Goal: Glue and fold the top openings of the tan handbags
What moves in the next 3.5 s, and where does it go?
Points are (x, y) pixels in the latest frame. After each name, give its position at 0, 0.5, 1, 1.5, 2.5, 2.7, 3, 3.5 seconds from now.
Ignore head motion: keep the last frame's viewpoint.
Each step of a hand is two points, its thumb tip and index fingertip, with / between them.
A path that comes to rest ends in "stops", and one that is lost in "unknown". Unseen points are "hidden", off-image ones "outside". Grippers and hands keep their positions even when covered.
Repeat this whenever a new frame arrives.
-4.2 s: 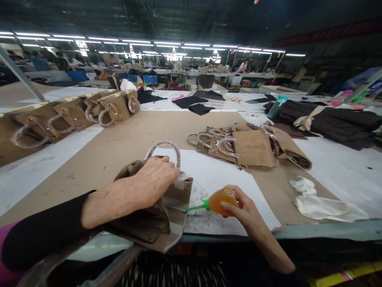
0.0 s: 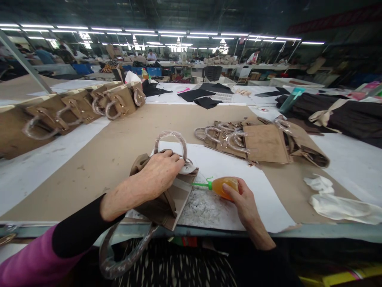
amber glue bottle with green nozzle: (225, 187) (222, 192) (220, 201) (217, 217) (220, 225) (219, 223) (218, 231) (222, 206)
right hand: (224, 185)/(226, 181) (224, 188)/(223, 186) (220, 197)/(219, 193) (218, 214)/(217, 205) (222, 218)/(218, 213) (221, 215)/(218, 212) (220, 225)/(218, 220) (220, 205)/(226, 196)

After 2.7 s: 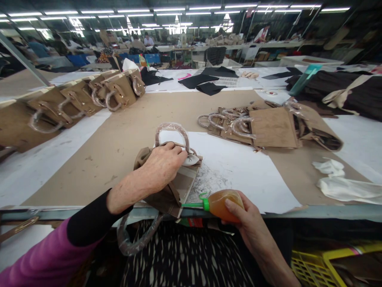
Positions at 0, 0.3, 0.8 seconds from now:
amber glue bottle with green nozzle: (224, 205) (223, 212) (227, 190)
right hand: (226, 198)/(223, 196) (225, 207)/(223, 202) (225, 189)/(231, 180)

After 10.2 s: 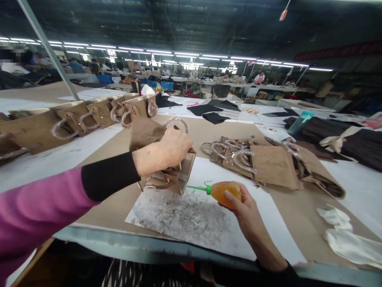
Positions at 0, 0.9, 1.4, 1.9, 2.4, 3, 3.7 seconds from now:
amber glue bottle with green nozzle: (225, 193) (212, 189) (211, 193) (208, 198) (203, 208) (199, 221) (204, 224)
tan handbag with wrapped handles: (160, 156) (153, 173) (149, 180) (147, 184) stops
left hand: (181, 148)/(182, 150) (166, 177)/(171, 172) (164, 185)/(166, 179) (161, 188)/(164, 184) stops
right hand: (226, 190)/(227, 185) (211, 188)/(216, 183) (211, 190)/(214, 187) (209, 194)/(209, 192) (204, 204)/(204, 200) (200, 217)/(201, 212) (206, 215)/(204, 214)

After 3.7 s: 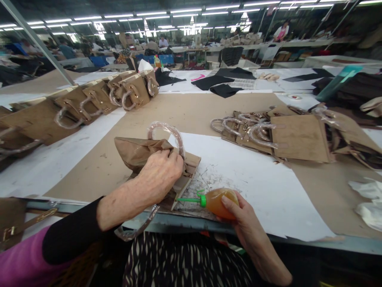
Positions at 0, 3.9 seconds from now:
tan handbag with wrapped handles: (154, 168) (87, 90)
left hand: (172, 173)/(173, 167) (103, 100)/(101, 100)

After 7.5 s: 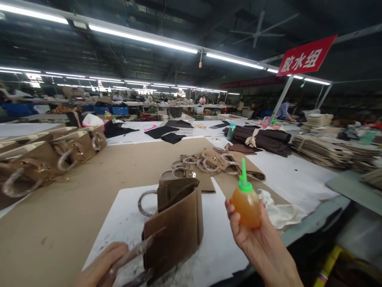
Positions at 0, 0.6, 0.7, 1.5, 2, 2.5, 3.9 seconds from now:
amber glue bottle with green nozzle: (246, 205) (210, 187) (211, 188) (215, 190) (200, 186) (190, 191) (184, 196)
tan handbag with wrapped handles: hidden (176, 241) (178, 241) (183, 244) (180, 243) (151, 246) (160, 242)
right hand: (252, 199)/(236, 196) (220, 180)/(201, 181) (221, 181)/(202, 182) (224, 181)/(208, 182) (208, 174)/(197, 177) (199, 179)/(188, 181) (191, 183)/(183, 185)

